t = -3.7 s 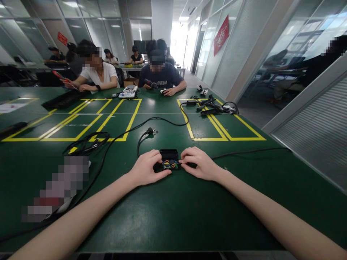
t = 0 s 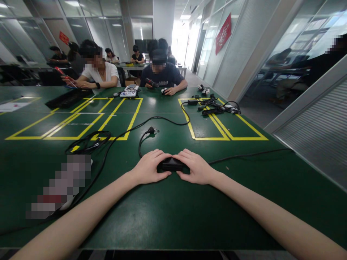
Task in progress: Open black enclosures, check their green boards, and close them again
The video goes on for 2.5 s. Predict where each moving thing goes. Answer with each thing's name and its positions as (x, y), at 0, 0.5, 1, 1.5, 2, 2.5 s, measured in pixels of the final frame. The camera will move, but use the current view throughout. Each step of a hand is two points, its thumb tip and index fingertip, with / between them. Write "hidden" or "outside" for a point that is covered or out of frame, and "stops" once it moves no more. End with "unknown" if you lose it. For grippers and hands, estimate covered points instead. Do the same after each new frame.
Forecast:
left hand: (169, 171)/(171, 158) (166, 169)/(170, 162) (170, 171)/(171, 164) (174, 174)/(169, 168) (175, 175)/(169, 170) (171, 172)/(173, 162)
right hand: (177, 171)/(170, 160) (176, 170)/(171, 163) (174, 172)/(172, 163) (174, 174)/(173, 166) (174, 175)/(174, 168) (178, 168)/(173, 162)

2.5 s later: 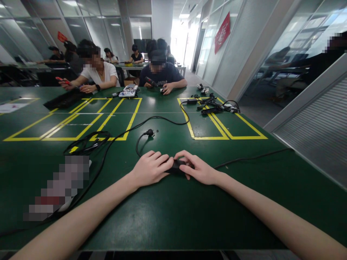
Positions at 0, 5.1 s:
black enclosure lid: (177, 165) (229, 131)
black enclosure base: (177, 171) (224, 136)
left hand: (170, 172)/(173, 162) (170, 173)/(171, 174)
right hand: (177, 168)/(172, 162) (225, 136)/(227, 134)

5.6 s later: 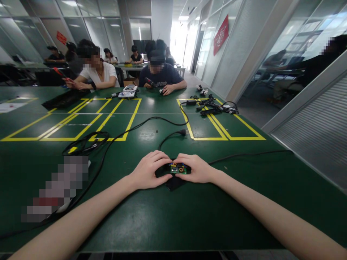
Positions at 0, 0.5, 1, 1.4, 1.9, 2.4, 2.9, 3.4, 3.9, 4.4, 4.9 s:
black enclosure lid: (210, 139) (172, 151) stops
black enclosure base: (176, 183) (177, 184) (177, 184) (175, 176) (174, 173) stops
green circuit board with black power cord: (178, 169) (178, 165) (176, 166) (175, 165) (173, 161) (172, 160) stops
left hand: (171, 175)/(174, 164) (172, 176)/(171, 158) (165, 164)/(169, 160) (164, 163)/(166, 163) (163, 161)/(166, 157) (164, 161)/(167, 155) (164, 160)/(167, 155) stops
right hand: (177, 174)/(172, 167) (177, 170)/(173, 162) (175, 179)/(168, 160) (177, 169)/(170, 161) (175, 172)/(171, 156) (179, 164)/(170, 160) (177, 164)/(170, 159) (181, 163)/(178, 154) (184, 160)/(180, 154) (187, 161)/(187, 161) (187, 158)/(189, 159)

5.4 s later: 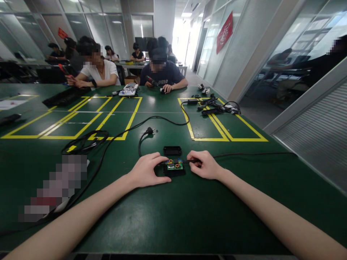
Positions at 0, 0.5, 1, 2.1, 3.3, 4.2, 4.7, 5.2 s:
left hand: (170, 180)/(169, 162) (167, 173)/(166, 164) (165, 168)/(164, 160) (167, 168)/(167, 150) (165, 168)/(167, 157) (164, 168)/(165, 153) (165, 168)/(167, 145) (165, 168)/(167, 146)
right hand: (190, 164)/(191, 165) (188, 166)/(189, 167) (187, 162)/(182, 162) (183, 155)/(176, 147) (180, 156)/(178, 156) (180, 156)/(177, 148) stops

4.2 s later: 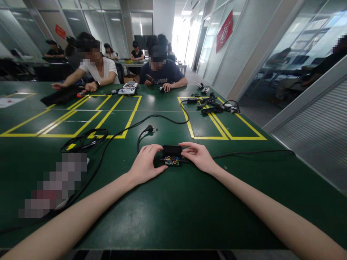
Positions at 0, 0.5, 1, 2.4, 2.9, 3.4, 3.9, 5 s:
black enclosure lid: (172, 151) (172, 151) (172, 151) (172, 160) (173, 163) (173, 163) (175, 163) (171, 159)
left hand: (164, 166)/(165, 151) (165, 166)/(167, 143) (165, 166)/(167, 144) (169, 168)/(166, 160) (172, 169)/(167, 166) (174, 171)/(168, 164) (174, 170)/(173, 161) (171, 166)/(168, 161)
right hand: (180, 154)/(177, 146) (181, 154)/(177, 147) (180, 154)/(177, 147) (178, 165)/(170, 157) (175, 169)/(171, 163) (174, 172)/(173, 162) (176, 169)/(172, 160) (176, 166)/(169, 157)

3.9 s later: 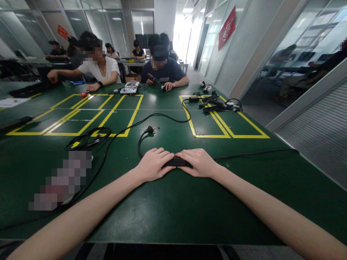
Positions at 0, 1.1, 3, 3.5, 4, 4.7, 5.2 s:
black enclosure lid: (177, 160) (174, 157) (239, 129) (243, 128) (246, 127) (249, 129) (224, 129)
black enclosure base: (177, 165) (174, 162) (239, 133) (240, 135) (242, 136) (239, 134) (219, 133)
green circuit board with black power cord: hidden hidden hidden hidden (243, 132) (250, 131) (225, 132)
left hand: (176, 167)/(175, 158) (174, 164)/(171, 158) (170, 165)/(174, 160) (170, 165)/(174, 162) stops
right hand: (178, 166)/(174, 158) (178, 163)/(171, 154) (235, 132)/(239, 125) unknown

